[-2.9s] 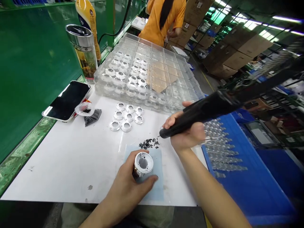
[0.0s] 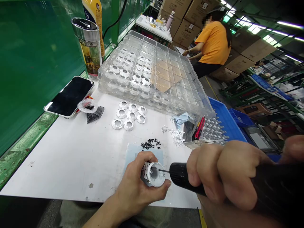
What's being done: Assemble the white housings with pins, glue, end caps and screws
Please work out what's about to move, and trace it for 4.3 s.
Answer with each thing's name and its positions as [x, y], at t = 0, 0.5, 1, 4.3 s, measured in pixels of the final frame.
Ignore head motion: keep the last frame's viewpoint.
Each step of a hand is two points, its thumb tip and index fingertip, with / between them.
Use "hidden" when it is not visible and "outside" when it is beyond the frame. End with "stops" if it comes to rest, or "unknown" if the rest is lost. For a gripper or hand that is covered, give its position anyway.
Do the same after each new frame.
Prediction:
white cylindrical housing: [152, 174] [152, 174] [129, 159] [145, 170]
black electric screwdriver: hidden [230, 179] [239, 128] [228, 169]
left hand: [164, 183]/[156, 164] [163, 182]/[156, 164] [142, 161]/[137, 147] [156, 178]/[150, 159]

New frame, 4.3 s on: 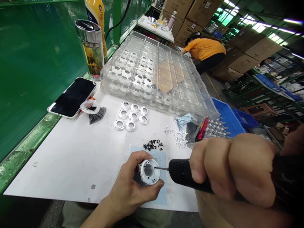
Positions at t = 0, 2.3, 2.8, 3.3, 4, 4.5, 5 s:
white cylindrical housing: [148, 172] [131, 156] [136, 154] [148, 150] [139, 152] [141, 159] [142, 158]
black electric screwdriver: [237, 177] [245, 131] [225, 130] [289, 121] outside outside [270, 127]
left hand: [158, 180]/[152, 161] [145, 159]/[136, 142] [149, 153]/[143, 152] [157, 152]/[152, 147] [153, 152]/[146, 142] [153, 157]/[150, 149] [154, 158]/[148, 148]

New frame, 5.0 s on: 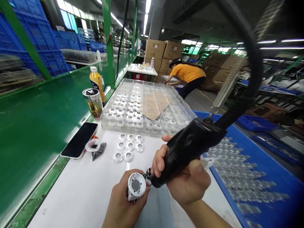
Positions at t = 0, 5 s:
black electric screwdriver: [185, 149] [138, 113]
right hand: [199, 157]/[163, 138] [214, 166]/[213, 159]

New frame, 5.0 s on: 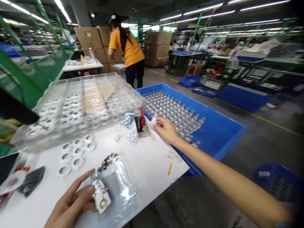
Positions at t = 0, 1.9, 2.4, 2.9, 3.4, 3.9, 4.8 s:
translucent glue bottle: [152, 124] [100, 200] [99, 200] [100, 199] [100, 198] [102, 205] [102, 209]
right hand: [154, 124]/[154, 119] [94, 204]/[91, 200] [92, 206]/[93, 201] unknown

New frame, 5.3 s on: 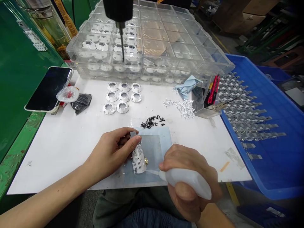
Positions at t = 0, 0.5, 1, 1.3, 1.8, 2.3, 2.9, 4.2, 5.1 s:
translucent glue bottle: [187, 181] [216, 128] [228, 104] [222, 106] stops
light blue wiping cloth: [187, 86] [187, 86] [187, 86] [187, 86] [191, 85] [204, 176] [155, 175] [159, 164] [158, 162]

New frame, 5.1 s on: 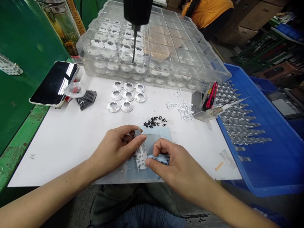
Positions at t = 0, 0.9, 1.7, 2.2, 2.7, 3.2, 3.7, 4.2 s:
light blue wiping cloth: [159, 160] [205, 77] [221, 72] [190, 93] stops
right hand: [148, 157]/[154, 159] [209, 68]/[210, 68] [244, 40]/[237, 38] [197, 101]/[192, 100] [149, 183]/[150, 159] [146, 184]/[147, 162] [173, 158]/[176, 161] [189, 125]/[187, 119]

